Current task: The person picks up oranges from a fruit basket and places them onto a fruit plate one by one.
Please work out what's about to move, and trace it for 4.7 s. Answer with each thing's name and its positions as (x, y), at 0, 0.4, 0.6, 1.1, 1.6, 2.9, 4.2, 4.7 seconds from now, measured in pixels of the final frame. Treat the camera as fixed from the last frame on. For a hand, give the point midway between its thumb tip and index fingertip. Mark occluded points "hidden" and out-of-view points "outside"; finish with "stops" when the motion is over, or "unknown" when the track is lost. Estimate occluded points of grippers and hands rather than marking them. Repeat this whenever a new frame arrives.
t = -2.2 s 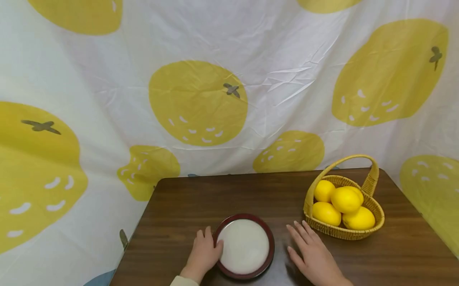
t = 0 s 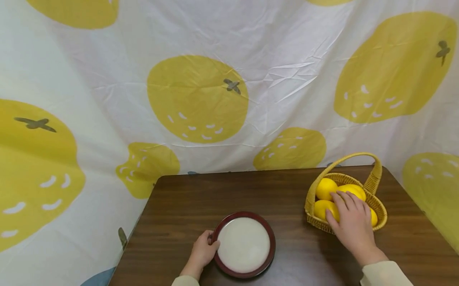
yellow citrus fruit: (347, 197) (347, 197) (347, 197) (347, 197) (346, 197) (345, 198) (327, 214) (311, 223)
right hand: (318, 198) (325, 196) (327, 194) (331, 193) (335, 193) (333, 193) (315, 207) (300, 215)

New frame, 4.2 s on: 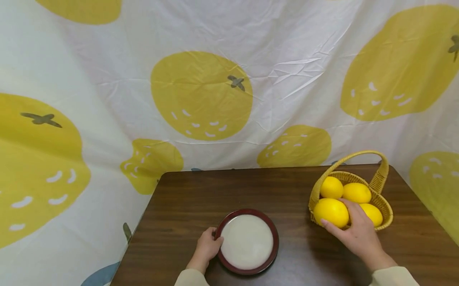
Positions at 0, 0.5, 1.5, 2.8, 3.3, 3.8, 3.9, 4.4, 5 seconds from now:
yellow citrus fruit: (331, 214) (315, 222) (295, 230) (274, 231) (267, 229) (259, 226) (258, 226) (250, 223) (244, 221)
right hand: (319, 206) (304, 214) (283, 222) (262, 222) (257, 220) (251, 219) (250, 218) (242, 215) (237, 213)

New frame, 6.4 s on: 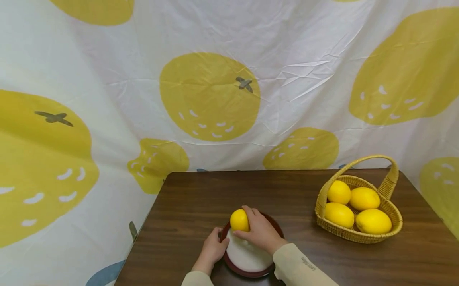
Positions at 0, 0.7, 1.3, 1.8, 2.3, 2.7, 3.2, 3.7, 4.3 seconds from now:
right hand: (234, 213) (233, 214) (237, 213) (241, 213) (245, 216) (249, 215) (261, 216) (271, 216) (280, 216)

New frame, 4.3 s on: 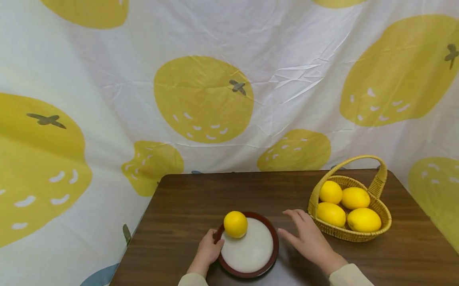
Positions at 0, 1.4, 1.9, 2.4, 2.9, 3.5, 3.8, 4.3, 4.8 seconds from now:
right hand: (274, 216) (297, 211) (304, 205) (307, 205) (311, 202) (314, 198) (316, 198) (316, 195) (316, 192)

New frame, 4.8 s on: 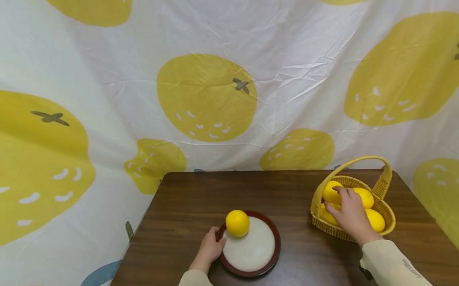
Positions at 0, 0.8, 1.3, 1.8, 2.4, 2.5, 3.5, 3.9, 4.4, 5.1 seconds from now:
right hand: (319, 193) (320, 185) (319, 183) (318, 183) (318, 185) (318, 184) (320, 182) (322, 181) (324, 181) (326, 181)

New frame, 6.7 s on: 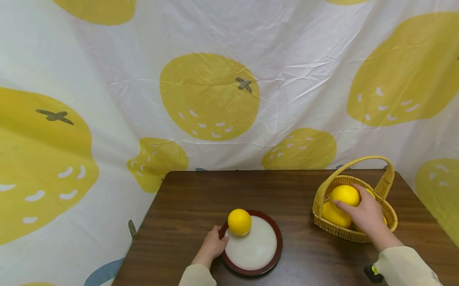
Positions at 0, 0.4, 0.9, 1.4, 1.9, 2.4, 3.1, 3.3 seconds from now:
yellow citrus fruit: (345, 199) (345, 201) (344, 205) (340, 209) (338, 213) (335, 217) (330, 220) (327, 221)
right hand: (332, 188) (331, 191) (331, 194) (326, 198) (325, 201) (323, 205) (316, 208) (313, 209)

